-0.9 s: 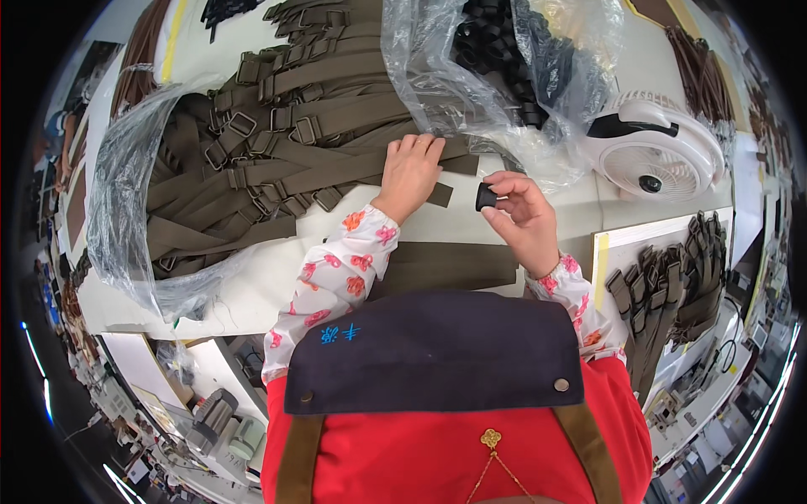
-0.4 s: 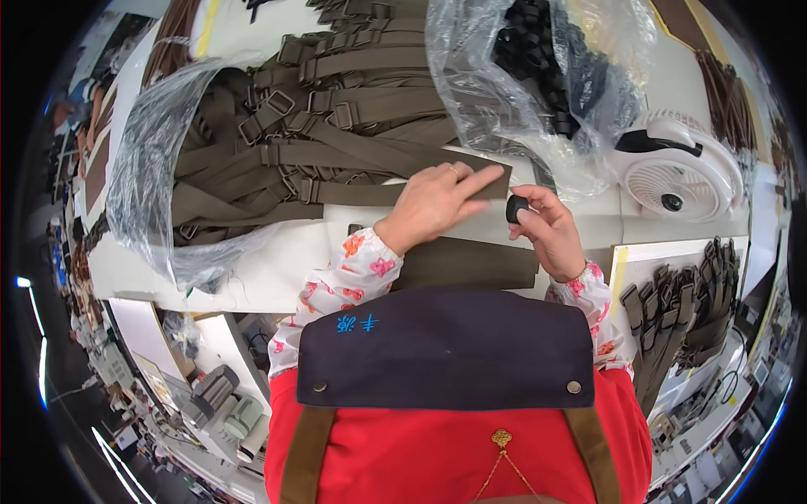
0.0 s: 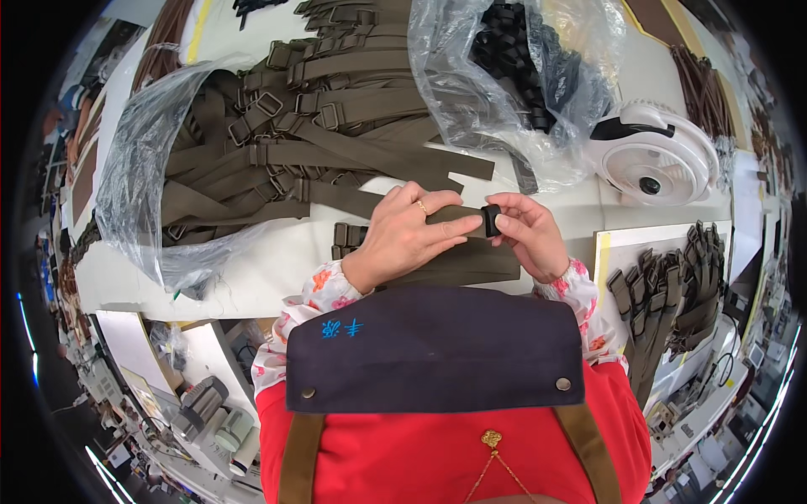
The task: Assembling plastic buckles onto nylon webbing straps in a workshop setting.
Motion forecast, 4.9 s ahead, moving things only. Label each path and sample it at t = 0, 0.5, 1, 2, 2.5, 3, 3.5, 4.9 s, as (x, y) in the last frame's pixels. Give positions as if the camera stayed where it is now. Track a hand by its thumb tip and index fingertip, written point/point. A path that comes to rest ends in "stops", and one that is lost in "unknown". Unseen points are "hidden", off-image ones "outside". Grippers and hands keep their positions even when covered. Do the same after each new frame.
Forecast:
black plastic loop buckle: (490, 220) (456, 250) hidden hidden hidden hidden hidden hidden
olive webbing strap: (376, 207) (388, 235) (446, 211) (437, 236) stops
olive webbing strap: (372, 155) (372, 155) (372, 155) (372, 155) (376, 158) (375, 159) (386, 183) (424, 218)
black plastic loop buckle: hidden hidden hidden (513, 142) (511, 181) (497, 187) (483, 207) hidden
left hand: (456, 242)/(476, 223) (473, 265)/(469, 229) (379, 230)/(377, 220) (421, 216)/(423, 201) (428, 184)/(441, 175) (458, 209)/(465, 185) (462, 222)/(460, 210) (394, 253)/(394, 234)
right hand: (498, 219)/(487, 200) (460, 251)/(455, 244) (543, 223)/(546, 218) (507, 153)/(512, 149) (515, 191)/(511, 185) (507, 188)/(495, 171) (489, 207)/(482, 197) (511, 92)/(515, 85)

